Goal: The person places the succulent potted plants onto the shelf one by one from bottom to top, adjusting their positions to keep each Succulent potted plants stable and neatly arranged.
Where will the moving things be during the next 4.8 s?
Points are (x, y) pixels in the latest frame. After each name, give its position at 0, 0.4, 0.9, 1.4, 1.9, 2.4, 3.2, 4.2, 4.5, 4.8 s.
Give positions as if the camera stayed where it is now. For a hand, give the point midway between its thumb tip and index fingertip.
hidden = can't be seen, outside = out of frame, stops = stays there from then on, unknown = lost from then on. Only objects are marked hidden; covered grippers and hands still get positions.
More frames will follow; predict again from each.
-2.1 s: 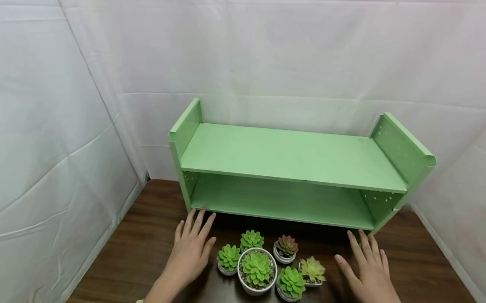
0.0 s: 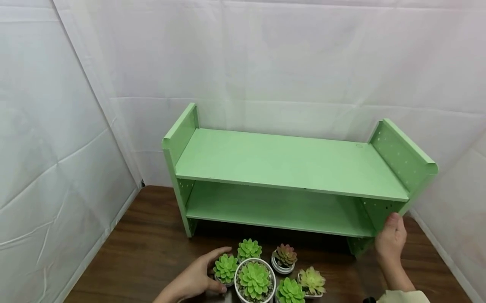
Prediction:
small green succulent in round white pot: (226, 269) (226, 270) (225, 270) (223, 267) (220, 260) (218, 250) (217, 238) (216, 234) (216, 231) (219, 228)
left hand: (233, 262) (232, 266) (231, 267) (230, 266) (225, 258) (224, 249) (223, 236) (222, 232) (222, 230) (223, 227)
right hand: (386, 206) (376, 213) stops

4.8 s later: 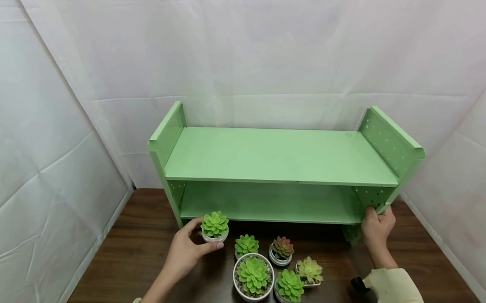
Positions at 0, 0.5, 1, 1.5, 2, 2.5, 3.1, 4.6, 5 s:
small green succulent in round white pot: (215, 227) (216, 223) (215, 219) (215, 215) (217, 211) (218, 208) (216, 205) (219, 202) (219, 202)
left hand: (220, 225) (220, 222) (219, 217) (218, 213) (219, 209) (220, 208) (218, 205) stops

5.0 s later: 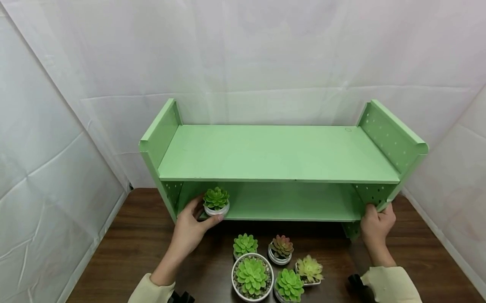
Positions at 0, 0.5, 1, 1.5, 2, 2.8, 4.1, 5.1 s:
left hand: (216, 201) (216, 201) (213, 204) (208, 210) (203, 216) (206, 222) (227, 248) (241, 261)

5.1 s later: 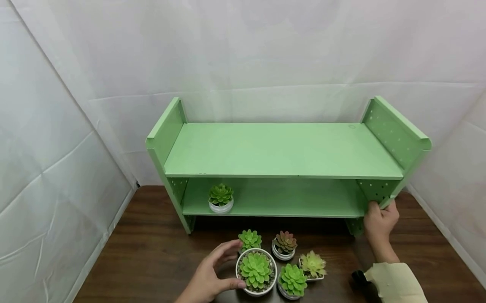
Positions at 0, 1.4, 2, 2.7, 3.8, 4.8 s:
left hand: (245, 256) (252, 263) (254, 265) (254, 265) (255, 267) (255, 269)

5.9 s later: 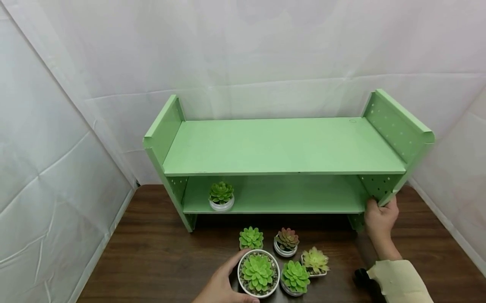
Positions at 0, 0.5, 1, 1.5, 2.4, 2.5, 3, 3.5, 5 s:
green succulent in large white pot with pebbles: (258, 274) (259, 274) (259, 274) (259, 267) (263, 234) (264, 232) (266, 220) (267, 211) (272, 196)

